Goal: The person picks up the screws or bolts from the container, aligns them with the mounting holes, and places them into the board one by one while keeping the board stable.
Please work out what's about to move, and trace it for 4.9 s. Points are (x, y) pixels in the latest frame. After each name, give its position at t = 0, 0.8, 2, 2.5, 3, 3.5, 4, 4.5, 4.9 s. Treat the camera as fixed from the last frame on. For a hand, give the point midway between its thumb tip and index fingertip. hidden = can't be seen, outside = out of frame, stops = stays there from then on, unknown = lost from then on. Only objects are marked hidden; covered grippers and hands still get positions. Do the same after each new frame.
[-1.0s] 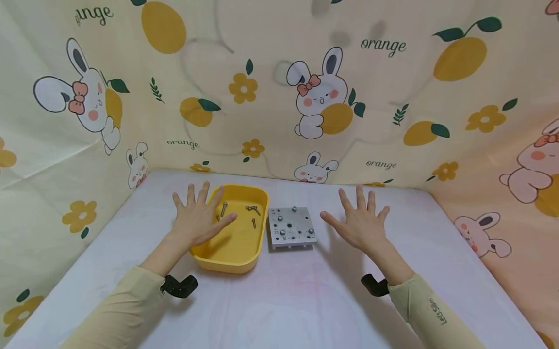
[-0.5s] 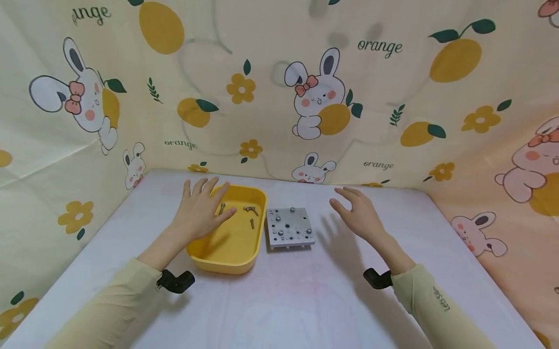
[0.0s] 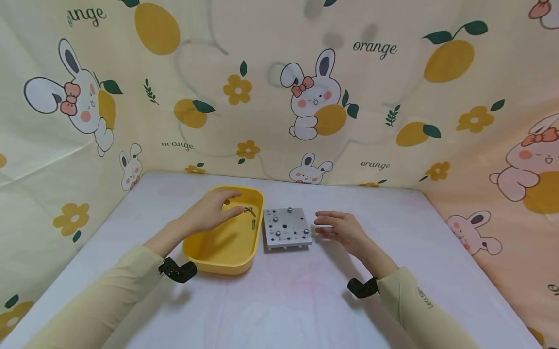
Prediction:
short silver screw: (253, 224) (253, 224) hidden (253, 233) (252, 229) (262, 201) (296, 226) (297, 232) hidden
left hand: (248, 202) (255, 210) (260, 225) (256, 230) (253, 228) (267, 199) (301, 220) (303, 229) (303, 232)
right hand: (323, 216) (313, 224) stops

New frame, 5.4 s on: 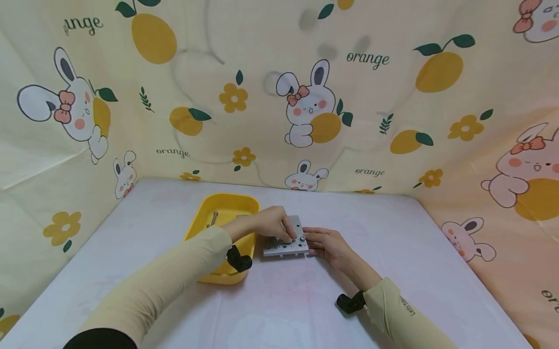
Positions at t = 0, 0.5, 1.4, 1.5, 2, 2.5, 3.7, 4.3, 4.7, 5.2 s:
left hand: (299, 239) (298, 239) (298, 240) (298, 240) (292, 214) (256, 207) (252, 224) (249, 226) (249, 224) (251, 215)

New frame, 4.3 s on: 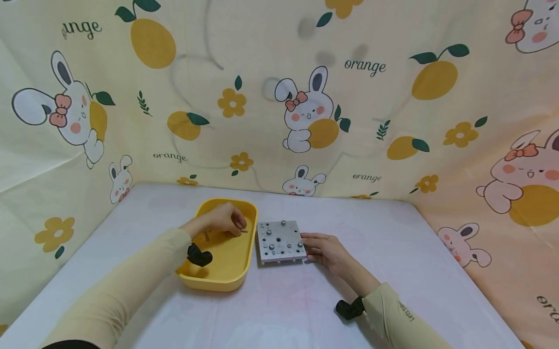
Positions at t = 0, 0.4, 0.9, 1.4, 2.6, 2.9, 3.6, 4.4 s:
short silver screw: (244, 231) (244, 231) (242, 219) (263, 218) (282, 248) stops
left hand: (247, 230) (246, 229) (249, 219) (269, 211) (290, 242) (291, 246) (277, 219) (238, 217)

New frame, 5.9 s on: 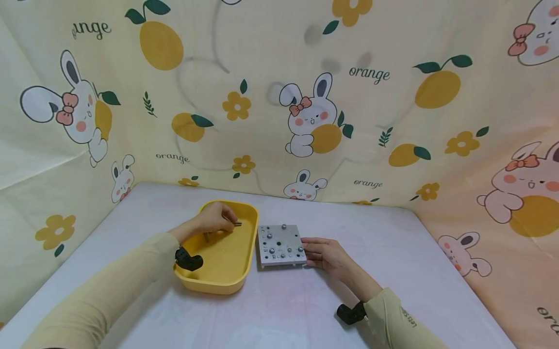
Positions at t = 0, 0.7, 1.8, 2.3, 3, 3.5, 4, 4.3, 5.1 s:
short silver screw: (238, 225) (240, 228) (252, 213) (275, 229) (297, 247) (298, 250) hidden hidden (292, 255)
left hand: (240, 225) (243, 226) (259, 208) (280, 223) (303, 243) (305, 247) (306, 249) (305, 243) (242, 210)

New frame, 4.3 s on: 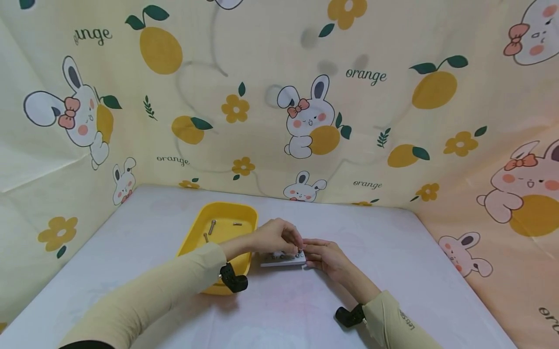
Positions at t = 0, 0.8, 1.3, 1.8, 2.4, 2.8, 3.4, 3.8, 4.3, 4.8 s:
short silver screw: (237, 224) (237, 224) (237, 224) (237, 224) (239, 227) (242, 231) (239, 227) (244, 214) (275, 220) (292, 226)
left hand: (304, 244) (241, 211) (240, 217) (241, 219) (243, 224) (244, 229) (243, 224) (248, 210) (280, 213) (297, 219)

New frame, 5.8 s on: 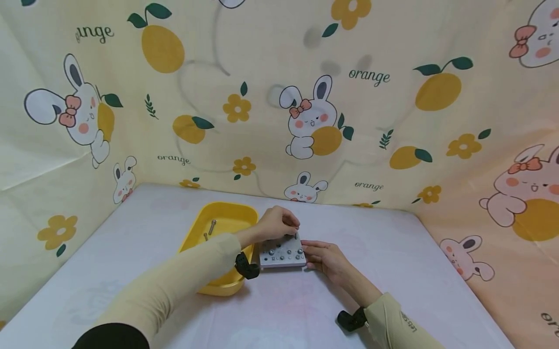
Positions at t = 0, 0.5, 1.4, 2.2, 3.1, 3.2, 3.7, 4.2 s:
long silver bolt: (212, 227) (212, 227) (212, 227) (212, 227) hidden hidden hidden (237, 242)
left hand: (303, 228) (303, 228) (305, 236) (242, 229) (232, 235) (233, 233) (235, 229) (240, 235)

